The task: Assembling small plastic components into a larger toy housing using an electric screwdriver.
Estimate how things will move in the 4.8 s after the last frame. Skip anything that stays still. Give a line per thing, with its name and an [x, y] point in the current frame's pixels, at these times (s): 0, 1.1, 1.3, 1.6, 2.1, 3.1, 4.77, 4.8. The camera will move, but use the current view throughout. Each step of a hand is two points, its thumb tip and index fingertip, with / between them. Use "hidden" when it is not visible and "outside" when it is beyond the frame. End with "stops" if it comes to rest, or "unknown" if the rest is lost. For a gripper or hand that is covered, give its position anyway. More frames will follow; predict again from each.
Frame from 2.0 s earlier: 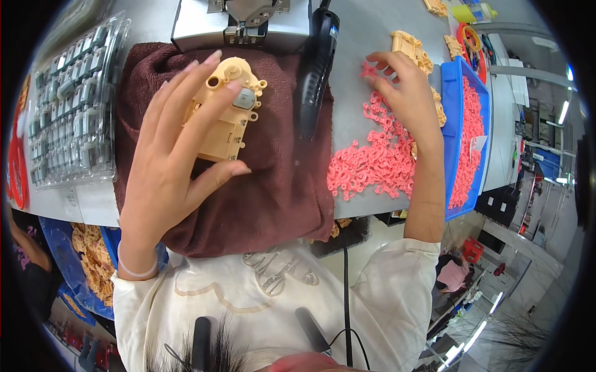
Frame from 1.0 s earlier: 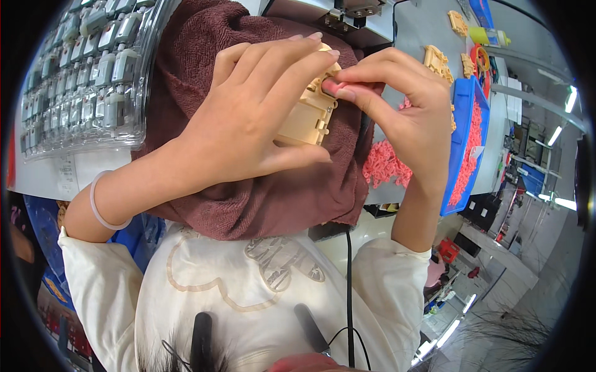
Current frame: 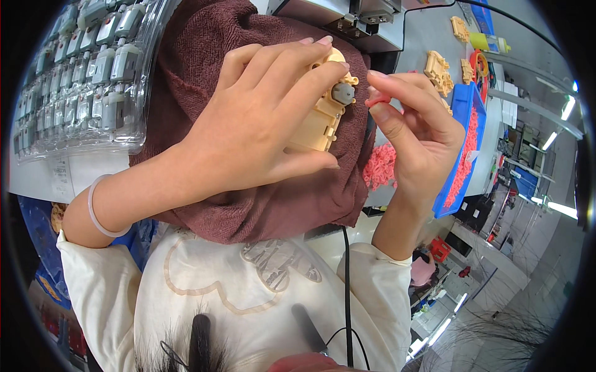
beige plastic toy housing: [323, 110] [322, 113] [322, 105] [324, 95] [330, 102] [336, 120] [339, 134] [341, 135]
pink plastic motor bracket: [377, 100] [339, 88] [342, 89] [345, 75] [349, 79] [352, 84] [353, 82] [356, 82]
black electric screwdriver: [381, 84] [381, 84] [381, 84] [381, 84] [404, 97] [480, 26] [484, 60] [492, 70]
left hand: [320, 160]/[342, 67] [321, 155]/[342, 65] [320, 151]/[341, 61] [324, 132]/[348, 57] [343, 114]/[362, 71] [339, 92]/[355, 76] stops
right hand: [369, 111]/[371, 74] [333, 93]/[348, 78] [384, 91]/[400, 78] [363, 86]/[396, 70] [401, 94]/[402, 66] [516, 28]/[514, 25] [553, 79]/[538, 58] [557, 89]/[543, 67]

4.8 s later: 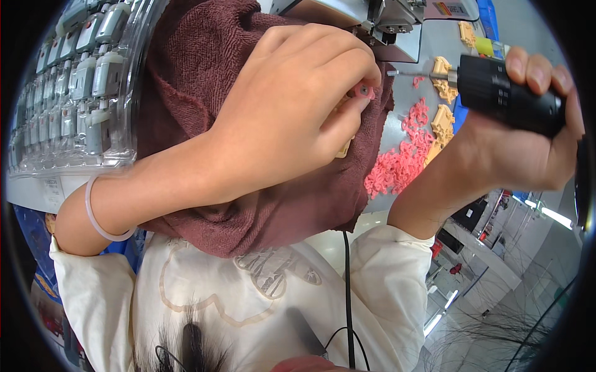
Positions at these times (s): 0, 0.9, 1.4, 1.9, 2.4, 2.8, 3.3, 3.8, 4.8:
black electric screwdriver: [508, 93] [462, 113] [465, 118] [461, 113] [466, 108] [467, 105] [458, 105] [449, 108] hidden
tiny silver screw: [392, 73] [374, 91] [374, 93] [373, 92] [374, 94] [374, 91] [370, 92] [370, 92] hidden
right hand: [569, 121]/[558, 96] [549, 144]/[526, 114] [550, 165]/[532, 123] [551, 170]/[533, 122] [551, 144]/[530, 100] [555, 138]/[530, 97] [548, 129]/[522, 96] [545, 138]/[522, 103] unknown

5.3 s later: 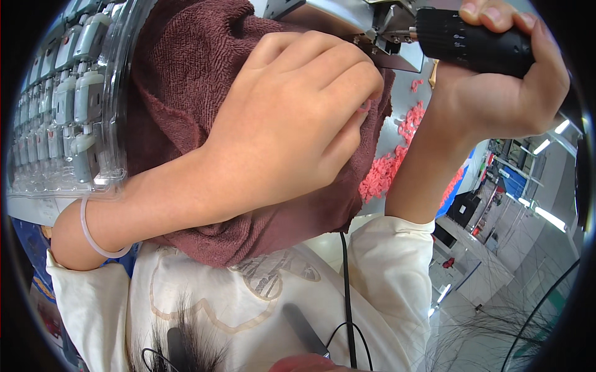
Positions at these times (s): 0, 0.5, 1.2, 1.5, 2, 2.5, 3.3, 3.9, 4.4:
beige plastic toy housing: hidden hidden [353, 173] [356, 171] hidden hidden hidden [337, 149] [314, 207]
pink plastic motor bracket: [365, 107] [379, 117] [378, 111] [380, 113] [380, 110] [370, 113] [371, 110] [363, 98] hidden
black electric screwdriver: hidden hidden hidden hidden hidden [478, 133] [470, 129] [482, 163] [489, 233]
left hand: [341, 108]/[366, 93] [357, 116]/[381, 106] [360, 116]/[382, 105] [361, 119]/[385, 110] [370, 118]/[391, 100] [358, 118]/[381, 88] [346, 124]/[368, 66] [348, 105]/[370, 69] [286, 208]/[306, 143]

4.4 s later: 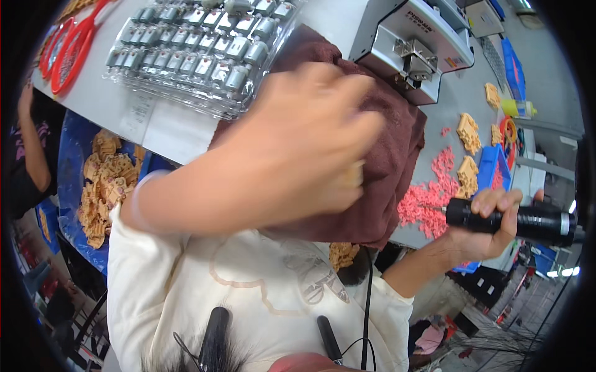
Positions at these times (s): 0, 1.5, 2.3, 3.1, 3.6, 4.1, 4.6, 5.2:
black electric screwdriver: [503, 219] [421, 144] stops
beige plastic toy housing: [468, 133] [480, 131] [395, 164] [365, 165] [361, 155] [364, 139] [364, 137] [374, 143]
small silver motor: hidden [208, 77] [396, 142] [380, 144] [372, 144] [376, 130] [380, 115] [386, 134]
pink plastic motor bracket: hidden hidden hidden hidden hidden [414, 212] [450, 206] [428, 190]
left hand: [337, 175]/[357, 123] [189, 83]/[210, 52] [390, 140]/[406, 125] [361, 149]/[387, 160] [335, 192]/[387, 141] [335, 163]/[391, 131] [336, 161]/[390, 128] [353, 175]/[404, 134]
right hand: [515, 215]/[537, 183] [470, 137]/[487, 132] [428, 159]/[439, 121] [429, 205]/[440, 183] [420, 213]/[425, 206] [413, 209]/[416, 215] [451, 206]/[452, 200] [439, 197]/[435, 187]

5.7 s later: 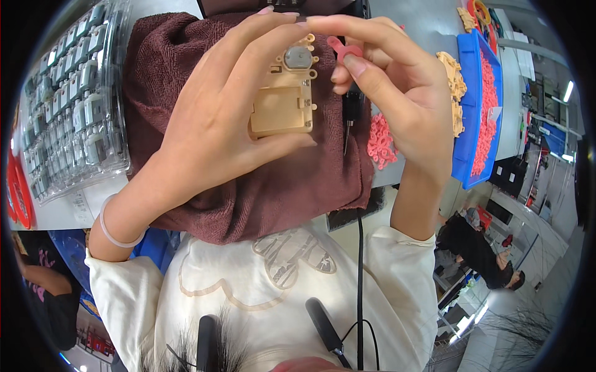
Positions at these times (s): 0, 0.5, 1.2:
pink plastic motor bracket: [345, 51] [316, 54] [297, 61]
right hand: [350, 60]/[324, 21] [313, 64]/[306, 39] [307, 58]/[313, 45]

